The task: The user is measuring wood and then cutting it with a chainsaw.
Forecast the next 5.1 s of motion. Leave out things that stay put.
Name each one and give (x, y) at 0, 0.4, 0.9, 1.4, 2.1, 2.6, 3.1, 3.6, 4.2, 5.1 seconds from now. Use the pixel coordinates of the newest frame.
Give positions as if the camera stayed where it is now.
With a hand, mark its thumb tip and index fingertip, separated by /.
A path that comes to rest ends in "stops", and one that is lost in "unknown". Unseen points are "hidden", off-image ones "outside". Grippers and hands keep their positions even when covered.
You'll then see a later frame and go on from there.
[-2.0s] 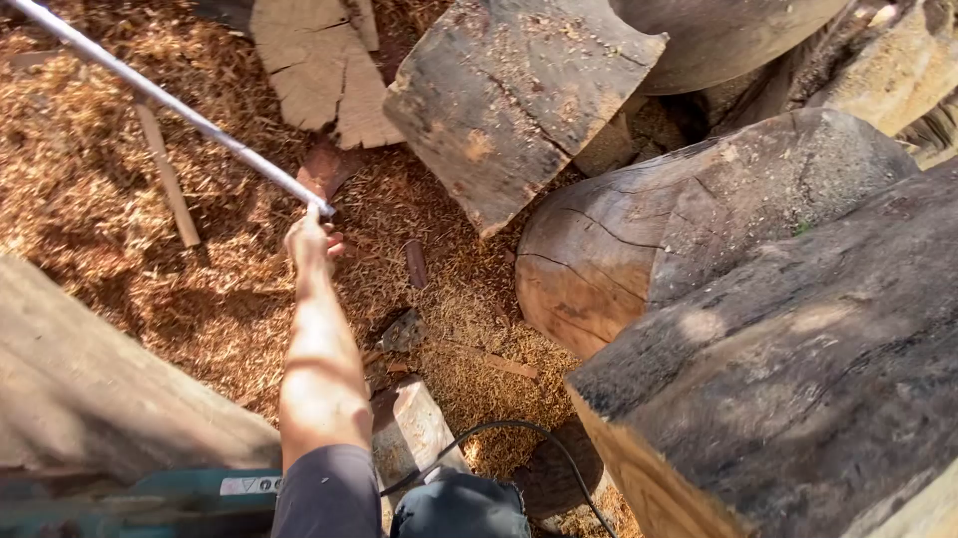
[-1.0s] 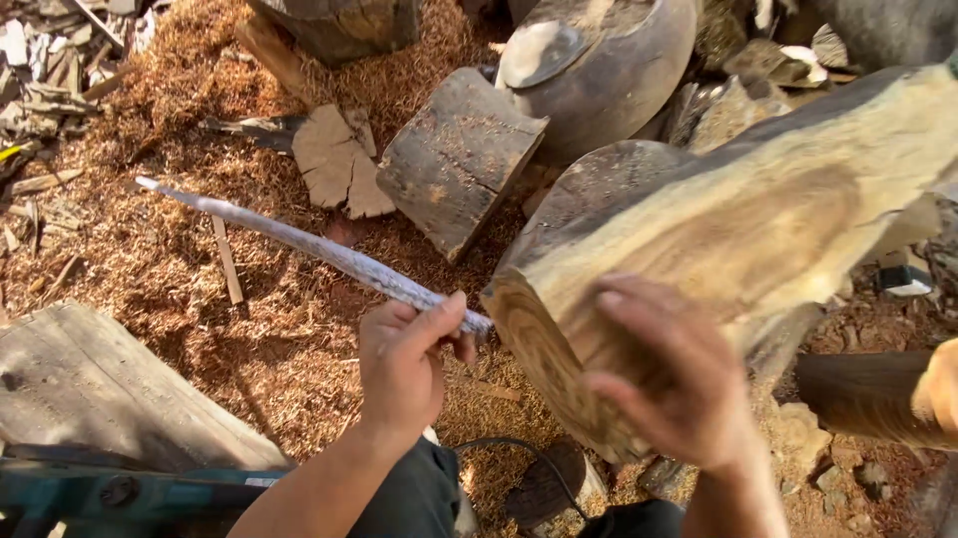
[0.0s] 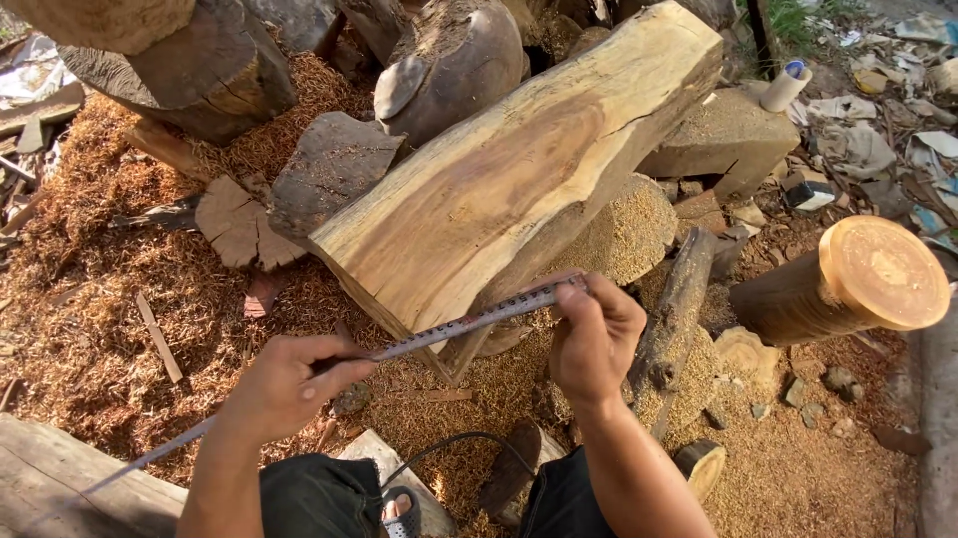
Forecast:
white measuring tape strip: (322, 369) (316, 350) (402, 248) (415, 283) (253, 137) (312, 191) (265, 186) (254, 159) (264, 170) (285, 173)
long log with a pale sawn face: (524, 172) (524, 172) (524, 172) (522, 211) (493, 224) (536, 237) stops
left hand: (371, 372)/(364, 375) (322, 364)/(315, 345) (410, 234)/(387, 233) (420, 284)/(409, 261) (247, 144)/(272, 139) (295, 199)/(240, 224) (321, 208)/(259, 216) (301, 165)/(307, 165) (308, 181)/(316, 175) (258, 165)/(256, 171)
right hand: (572, 289)/(565, 314) (649, 194)/(638, 213) (747, 68)/(742, 75) (710, 103)/(711, 103) (769, 273)/(791, 276) (602, 181)/(600, 177) (585, 212)/(586, 204) (604, 232)/(607, 225) (608, 242)/(612, 225) (714, 201)/(713, 190)

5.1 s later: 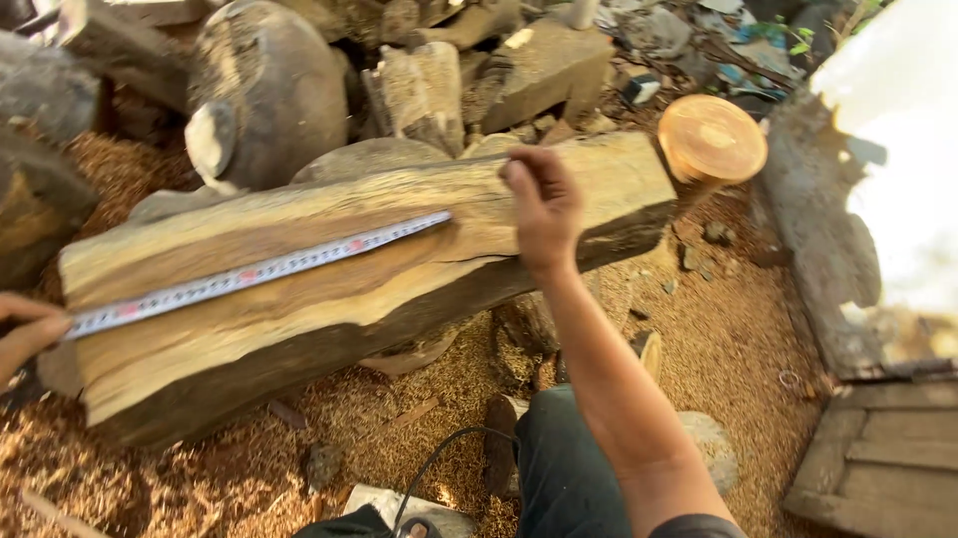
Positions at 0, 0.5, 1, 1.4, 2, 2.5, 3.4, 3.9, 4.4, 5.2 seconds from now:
white measuring tape strip: (105, 317) (133, 289) (269, 274) (225, 288) (242, 302) (260, 290) (134, 321) outside outside (47, 366)
left hand: (64, 326)/(67, 332) (111, 293)/(110, 287) (330, 255)/(312, 259) (208, 287)/(173, 271) (46, 359)/(52, 366) (84, 338)/(95, 343) (2, 351)/(8, 357) outside/(5, 358) (48, 333)/(60, 323) (30, 368)/(33, 364)
right hand: (513, 166)/(507, 157) (664, 173)/(656, 165) (628, 169)/(624, 187) (634, 184)/(641, 184) (655, 176)/(654, 169) (658, 184)/(666, 184) (648, 170)/(649, 168) (429, 227)/(438, 223) (445, 229)/(452, 228) (437, 209)/(435, 213)

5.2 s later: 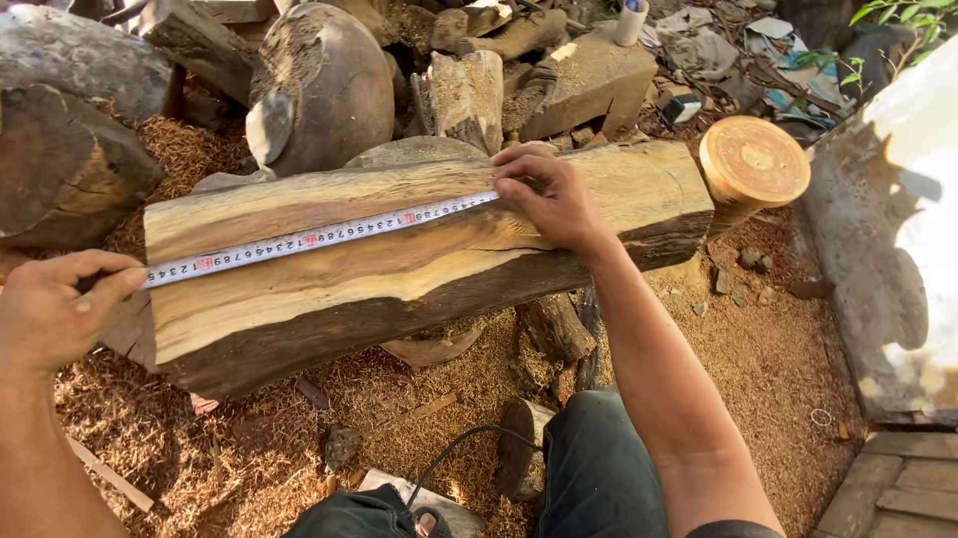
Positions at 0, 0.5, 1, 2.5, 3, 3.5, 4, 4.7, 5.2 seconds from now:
white measuring tape strip: (165, 273) (157, 271) (85, 273) (164, 263) (132, 261) (124, 254) (148, 252) (298, 203) (302, 211)
left hand: (139, 283)/(140, 281) (131, 274)/(128, 269) (145, 260)/(148, 251) (153, 264)/(155, 254) (102, 263)/(108, 265) (88, 261)/(90, 258) (114, 255)/(113, 259) (370, 184)/(370, 187) (366, 187)/(365, 195)
right hand: (502, 184)/(499, 189) (485, 209)/(493, 209) (484, 207)/(491, 205) (521, 180)/(515, 170) (514, 194)/(515, 160) (517, 201)/(498, 146) (675, 165)/(681, 148) (642, 156)/(651, 164) (636, 154)/(642, 163)

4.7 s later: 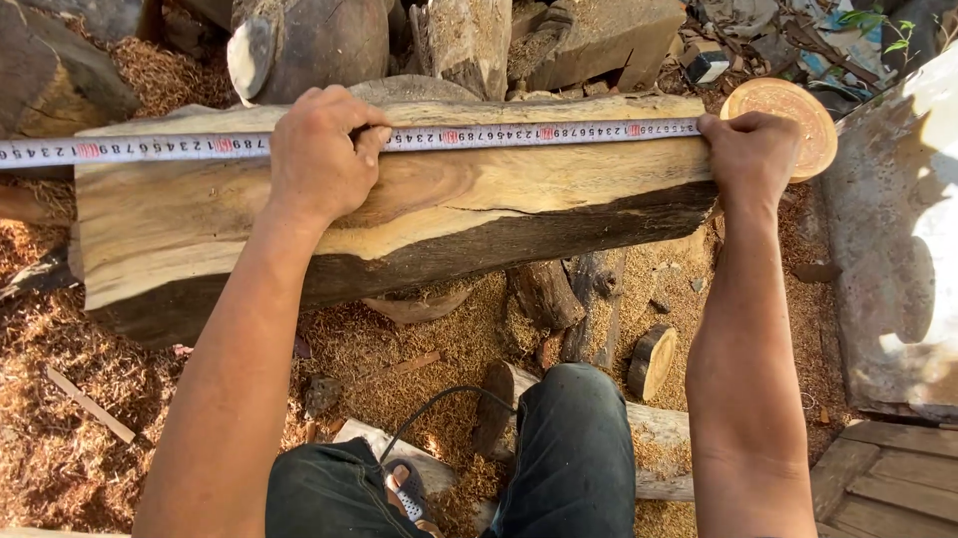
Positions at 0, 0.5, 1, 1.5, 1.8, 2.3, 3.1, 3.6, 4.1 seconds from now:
white measuring tape strip: (299, 143) (305, 154) (137, 206) (129, 222) (120, 227) (169, 207) (171, 213) (170, 210) (159, 225)
left hand: (383, 128)/(382, 133) (378, 132)/(376, 141) (116, 198)/(109, 206) (110, 215)/(105, 211) (139, 219)/(145, 216) (153, 209)/(159, 197) (167, 206)/(173, 206) (164, 207)/(171, 207) (137, 218)/(136, 214)
right hand: (705, 123)/(715, 133) (699, 119)/(704, 131) (530, 153)/(544, 155) (486, 156)/(492, 148) (506, 172)/(508, 171) (515, 178)/(515, 171) (524, 177)/(522, 172) (527, 165)/(523, 160) (494, 164)/(504, 166)

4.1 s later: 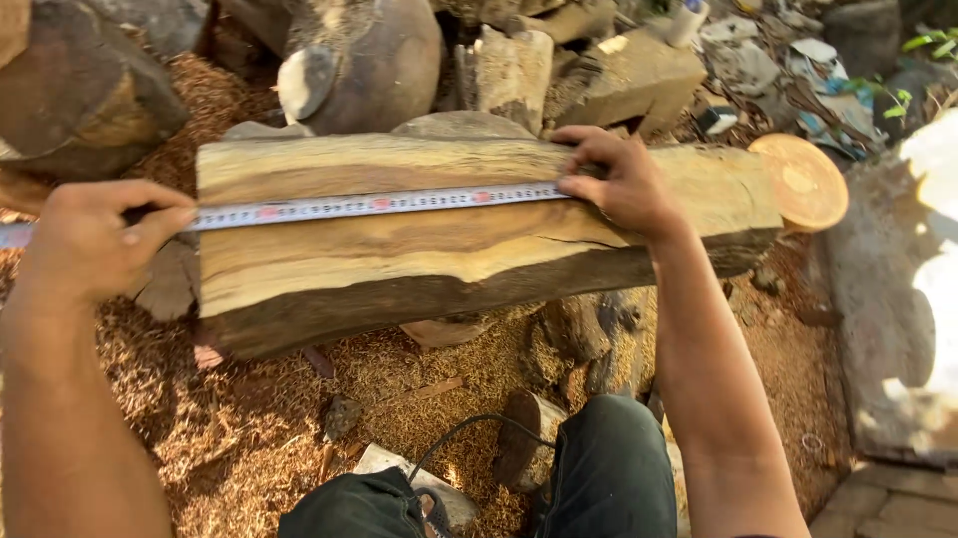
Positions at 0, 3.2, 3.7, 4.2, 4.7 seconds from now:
white measuring tape strip: (187, 220) (344, 149) stops
long log with a pale sawn face: (509, 224) hidden (501, 247) (471, 242) (471, 242)
teal electric chainsaw: hidden outside outside outside (456, 398)
left hand: (188, 214)/(184, 210) outside outside unknown

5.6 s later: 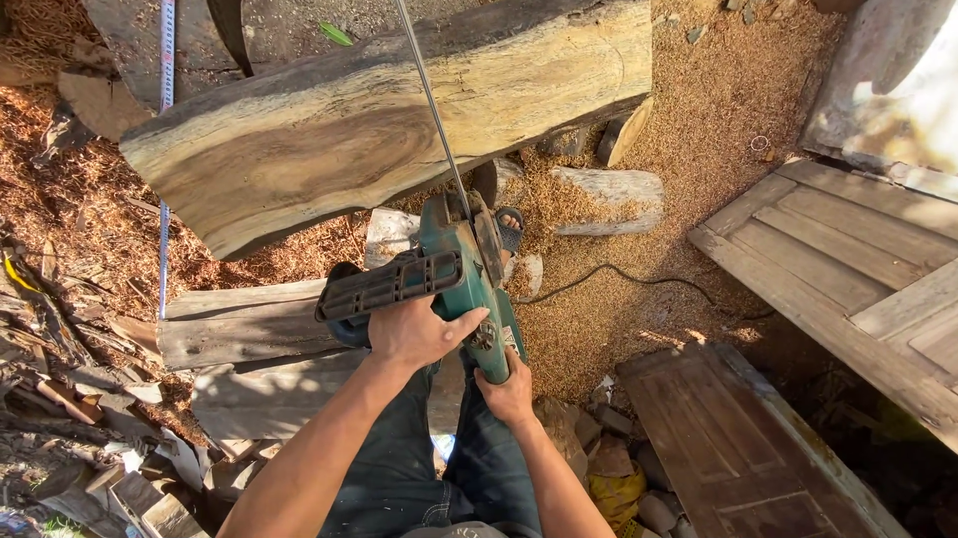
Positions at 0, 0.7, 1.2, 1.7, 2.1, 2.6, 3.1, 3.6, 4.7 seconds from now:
left hand: (482, 317)/(454, 280) (488, 313)/(451, 272) (472, 322)/(427, 286) (438, 304)/(424, 292) (439, 299)/(421, 289) (440, 296)/(420, 289) (439, 303)/(428, 291) (444, 304)/(421, 265) (431, 290)/(419, 287)

